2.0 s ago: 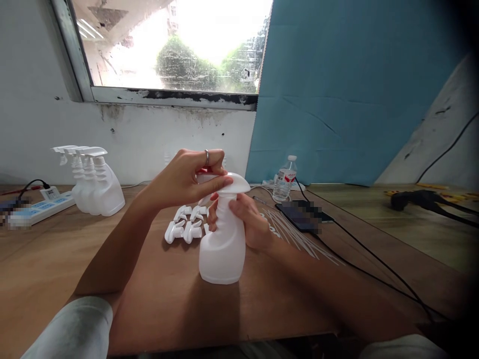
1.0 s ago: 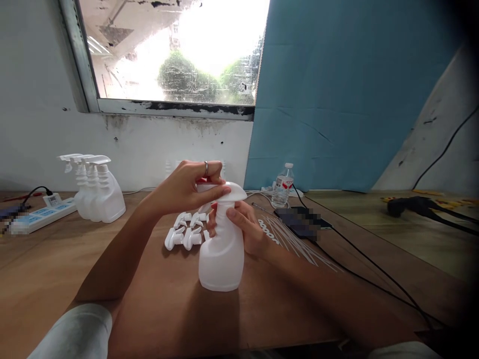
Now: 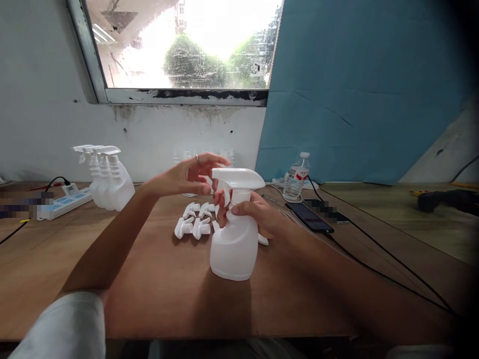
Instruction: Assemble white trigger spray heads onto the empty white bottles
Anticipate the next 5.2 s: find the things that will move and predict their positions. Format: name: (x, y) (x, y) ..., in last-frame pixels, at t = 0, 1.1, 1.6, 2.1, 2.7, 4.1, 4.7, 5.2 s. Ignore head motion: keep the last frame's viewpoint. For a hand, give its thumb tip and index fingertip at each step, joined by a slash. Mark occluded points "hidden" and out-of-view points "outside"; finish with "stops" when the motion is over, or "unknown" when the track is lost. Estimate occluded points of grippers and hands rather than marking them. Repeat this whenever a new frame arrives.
white bottle with trigger spray head: (234, 240) (136, 185) (132, 187) stops
white trigger spray head: (183, 227) (183, 227) (183, 227) (183, 227) (183, 227) (190, 233) (244, 267) (245, 265)
left hand: (216, 196)/(229, 172) (140, 198)/(127, 196) (138, 199)/(121, 190) unknown
right hand: (231, 212)/(223, 206) (280, 193)/(281, 188) (280, 199)/(278, 196) (279, 202)/(276, 200) (279, 205)/(273, 204) unknown

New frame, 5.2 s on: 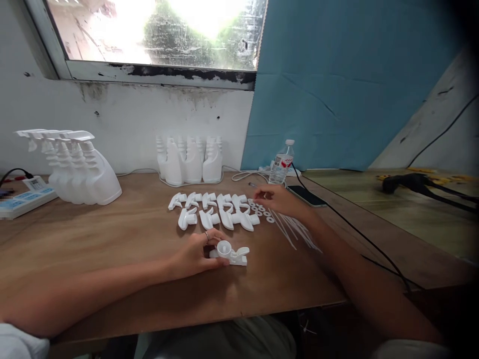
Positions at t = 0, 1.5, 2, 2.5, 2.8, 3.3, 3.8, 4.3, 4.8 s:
thin translucent dip tube: hidden hidden hidden hidden hidden hidden hidden (267, 182) (246, 190)
left hand: (229, 264)/(224, 245) (226, 265)/(227, 252) (222, 259)/(216, 254) (223, 256)/(215, 256) (222, 257)/(215, 254) (223, 259)/(223, 247) (222, 261)/(221, 250) (223, 262)/(225, 243) (224, 261)/(225, 248)

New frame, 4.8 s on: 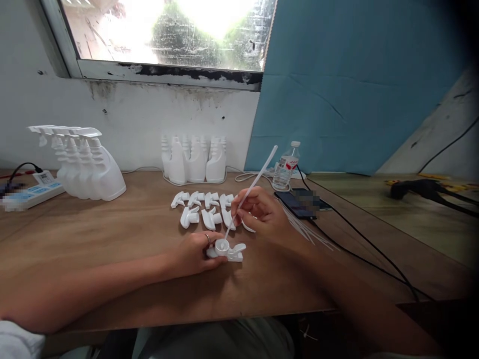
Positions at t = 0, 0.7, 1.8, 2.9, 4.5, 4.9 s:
white trigger spray head: (226, 250) (227, 250) (225, 251) (261, 190) (260, 155) (239, 161)
empty white bottle: (177, 167) (177, 167) (177, 167) (179, 165) (209, 186) (221, 226)
thin translucent dip tube: (250, 189) (260, 200) (234, 191) (225, 163) (236, 167) hidden
left hand: (225, 260)/(226, 247) (226, 259)/(228, 243) (225, 259)/(226, 245) (186, 158)/(174, 146) (212, 200)/(213, 170) (238, 234)/(226, 192)
right hand: (238, 211)/(240, 205) (239, 227)/(235, 221) (218, 238)/(223, 241) (259, 200)/(259, 181) (261, 165)/(253, 146) (248, 173)/(232, 157)

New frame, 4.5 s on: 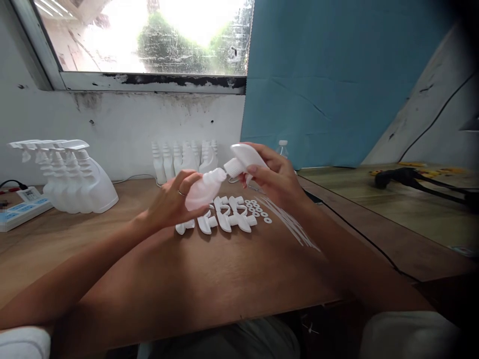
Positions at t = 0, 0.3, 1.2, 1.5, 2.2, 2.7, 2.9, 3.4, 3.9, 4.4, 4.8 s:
white trigger spray head: (245, 159) (224, 166) (209, 167) (211, 165) (211, 169) (213, 171) (214, 171) (208, 169) (211, 176) (80, 139) (83, 146)
empty white bottle: (201, 191) (214, 231) (213, 235) (214, 235) (203, 237) (210, 238) (210, 240) (210, 241) (208, 242) (112, 185) (110, 189)
left hand: (204, 205)/(203, 176) (231, 237)/(217, 196) (219, 223)/(215, 192) (189, 160)/(194, 164) (219, 167)/(216, 163) (219, 168)/(216, 164) (220, 169)/(217, 165) (186, 188)/(190, 170) (198, 254)/(201, 232) (115, 192)/(101, 194) (116, 197)/(94, 192)
right hand: (247, 168)/(239, 150) (233, 177)/(218, 163) (215, 184)/(206, 180) (215, 185)/(207, 183) (212, 186)/(208, 190) (216, 189)/(207, 192) (207, 194)/(210, 196) (207, 204)/(200, 196) (207, 207)/(192, 197) (251, 187)/(246, 183) (256, 189)/(250, 188)

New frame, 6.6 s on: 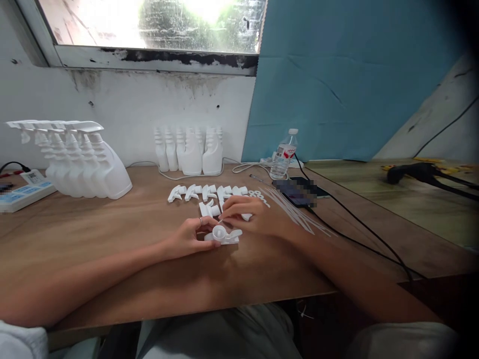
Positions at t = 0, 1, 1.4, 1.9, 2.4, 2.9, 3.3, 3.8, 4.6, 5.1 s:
thin translucent dip tube: hidden hidden hidden hidden (268, 160) (251, 179) (258, 185) (235, 177) (226, 177) (225, 178)
thin translucent dip tube: hidden hidden hidden hidden (268, 160) (251, 179) (258, 185) (235, 177) (226, 177) (225, 178)
left hand: (220, 245)/(223, 232) (215, 240)/(216, 236) (215, 242)/(214, 235) (215, 243)/(219, 232) (216, 243)/(222, 228) (217, 243)/(223, 227) (217, 243)/(223, 228) (218, 243)/(220, 235) (218, 241)/(222, 226) (217, 241)/(222, 226)
right hand: (227, 219)/(222, 222) (227, 234)/(218, 235) (232, 212)/(228, 214) (290, 210)/(296, 211) (259, 189)/(255, 183) (237, 206)/(232, 201) (237, 212)/(230, 212) (215, 224)/(220, 232) (274, 174)/(278, 168) (287, 173)/(292, 170)

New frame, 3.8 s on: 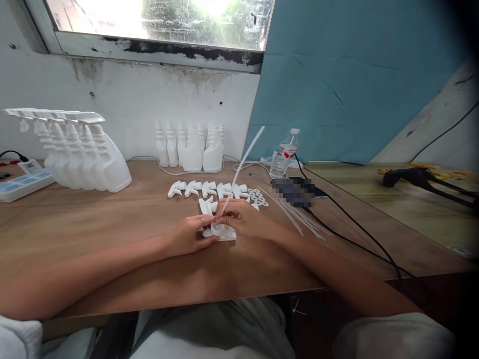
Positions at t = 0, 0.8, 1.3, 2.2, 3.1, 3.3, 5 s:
white trigger spray head: (221, 232) (222, 231) (222, 232) (210, 227) (304, 158) (315, 149) (259, 147)
empty white bottle: (192, 153) (192, 153) (192, 153) (192, 153) (192, 153) (196, 154) (239, 215)
thin translucent dip tube: (237, 174) (227, 174) (226, 175) (253, 183) hidden hidden hidden
thin translucent dip tube: (237, 174) (227, 174) (226, 175) (253, 183) hidden hidden hidden
left hand: (217, 237)/(219, 230) (217, 236)/(221, 222) (217, 236)/(221, 222) (211, 226)/(209, 205) (174, 149)/(170, 142) (191, 154)/(183, 144) (238, 233)/(228, 201)
right hand: (215, 219)/(220, 227) (274, 173)/(279, 167) (287, 173)/(291, 170) (224, 218)/(213, 213) (291, 158)/(302, 142) (294, 150)/(302, 141) (241, 168)/(233, 167)

